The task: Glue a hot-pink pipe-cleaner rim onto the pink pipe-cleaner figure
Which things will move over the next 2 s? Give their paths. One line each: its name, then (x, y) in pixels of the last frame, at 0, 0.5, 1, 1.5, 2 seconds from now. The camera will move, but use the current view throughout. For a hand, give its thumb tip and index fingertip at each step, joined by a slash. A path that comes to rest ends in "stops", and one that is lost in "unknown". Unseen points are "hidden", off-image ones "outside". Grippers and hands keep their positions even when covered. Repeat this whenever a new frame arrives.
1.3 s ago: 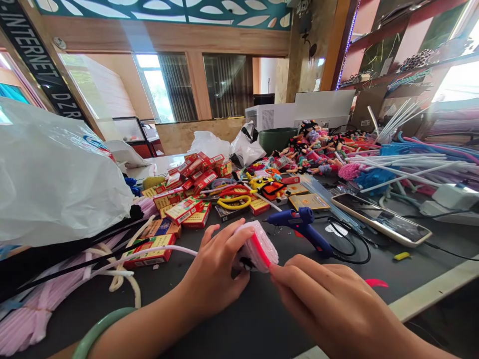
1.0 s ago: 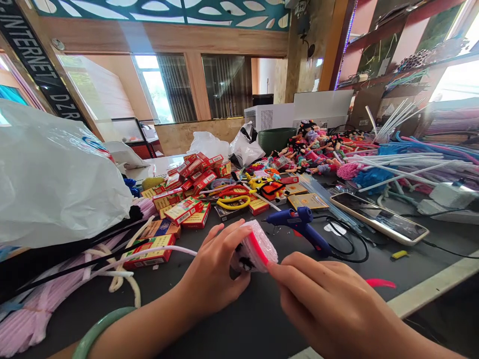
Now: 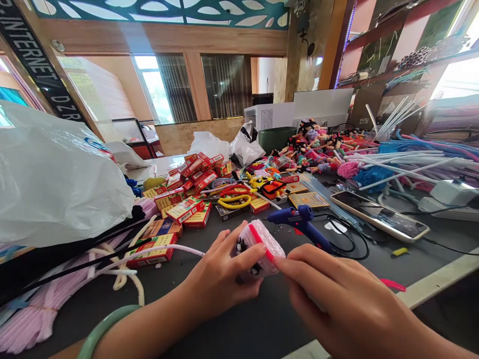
pale pink pipe-cleaner figure with black eyes: (260, 250) (261, 252) (262, 254) (265, 259) (256, 259)
hot-pink pipe cleaner: (272, 258) (275, 261) (289, 270) (290, 273) (281, 257)
left hand: (247, 271)/(262, 251) (252, 276)/(268, 252) (254, 275)/(266, 251) (254, 282)/(267, 247) (236, 241)/(229, 215)
right hand: (298, 275)/(291, 303) (303, 266)/(292, 291) (316, 273)/(294, 287) (336, 270)/(299, 289) (318, 263)/(290, 273)

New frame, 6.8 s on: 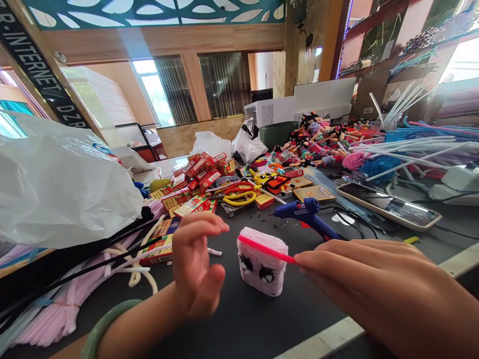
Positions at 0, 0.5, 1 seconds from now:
left hand: (227, 268)/(221, 235) (267, 329)/(267, 299) (244, 250)/(236, 256)

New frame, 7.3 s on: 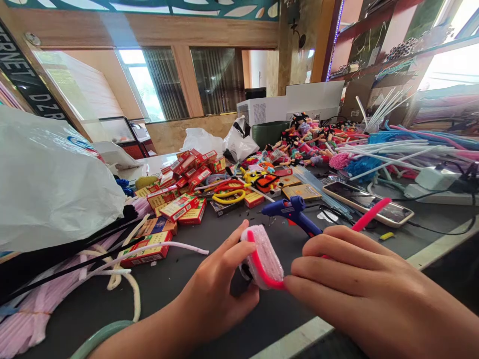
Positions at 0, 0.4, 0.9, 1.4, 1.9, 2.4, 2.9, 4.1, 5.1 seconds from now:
pale pink pipe-cleaner figure with black eyes: (263, 257) (264, 257) (265, 259) (264, 257) (263, 255) (263, 255) (264, 256) (263, 255) (256, 242)
hot-pink pipe cleaner: (281, 285) (283, 284) (290, 270) (281, 246) (278, 241) (282, 240) (284, 236) (287, 236) (277, 251)
left hand: (247, 276)/(257, 247) (248, 278)/(259, 256) (251, 278)/(261, 259) (249, 276)/(260, 256) (248, 275)/(260, 256) (249, 277)/(263, 257) (248, 276)/(260, 257) (250, 274)/(260, 253) (247, 270)/(267, 258)
right hand: (311, 277)/(300, 306) (323, 276)/(300, 302) (316, 281)/(303, 311) (294, 273)/(285, 301) (298, 261)/(272, 288) (306, 265)/(276, 283) (299, 259)/(276, 277) (292, 257)/(286, 283) (290, 249)/(279, 270)

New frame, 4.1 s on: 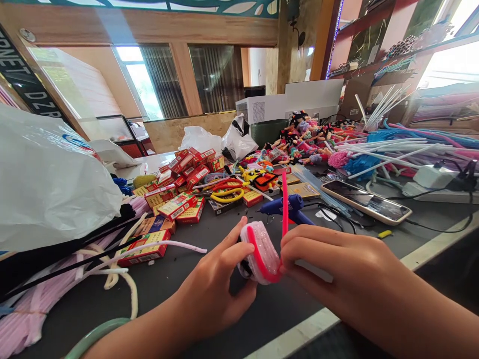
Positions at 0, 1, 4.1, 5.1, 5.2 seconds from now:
pale pink pipe-cleaner figure with black eyes: (260, 253) (254, 241) (244, 259) stops
hot-pink pipe cleaner: (284, 234) (274, 249) (275, 260) (270, 253) (270, 253)
left hand: (247, 273)/(257, 251) (245, 269)/(264, 256) (265, 302)/(244, 240) (266, 307)/(243, 242) (264, 301)/(243, 242)
right hand: (289, 255)/(283, 282) (287, 248)/(276, 269) (284, 311)/(270, 326) (291, 293)/(259, 304) (290, 290)/(261, 302)

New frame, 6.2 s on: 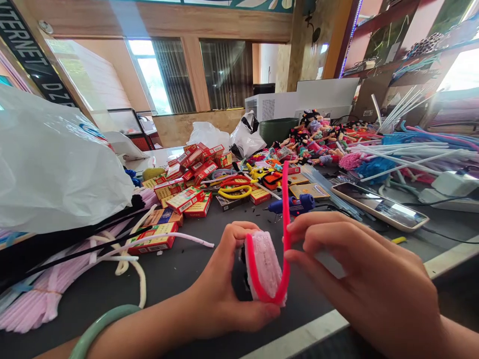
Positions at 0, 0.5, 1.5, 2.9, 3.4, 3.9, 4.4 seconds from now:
pale pink pipe-cleaner figure with black eyes: (263, 267) (267, 273) (267, 274) (266, 276) (266, 280) (275, 296) (280, 303)
left hand: (282, 319)/(261, 251) (288, 328)/(267, 251) (289, 329)/(268, 252) (290, 348)/(265, 251) (287, 345)/(268, 254) outside/(274, 261) outside/(281, 266)
right hand: (295, 248)/(303, 260) (289, 253)/(291, 271) (283, 251)/(301, 274) (297, 285)/(307, 307) (294, 292)/(302, 309) (291, 264)/(313, 262) (274, 261)/(277, 252)

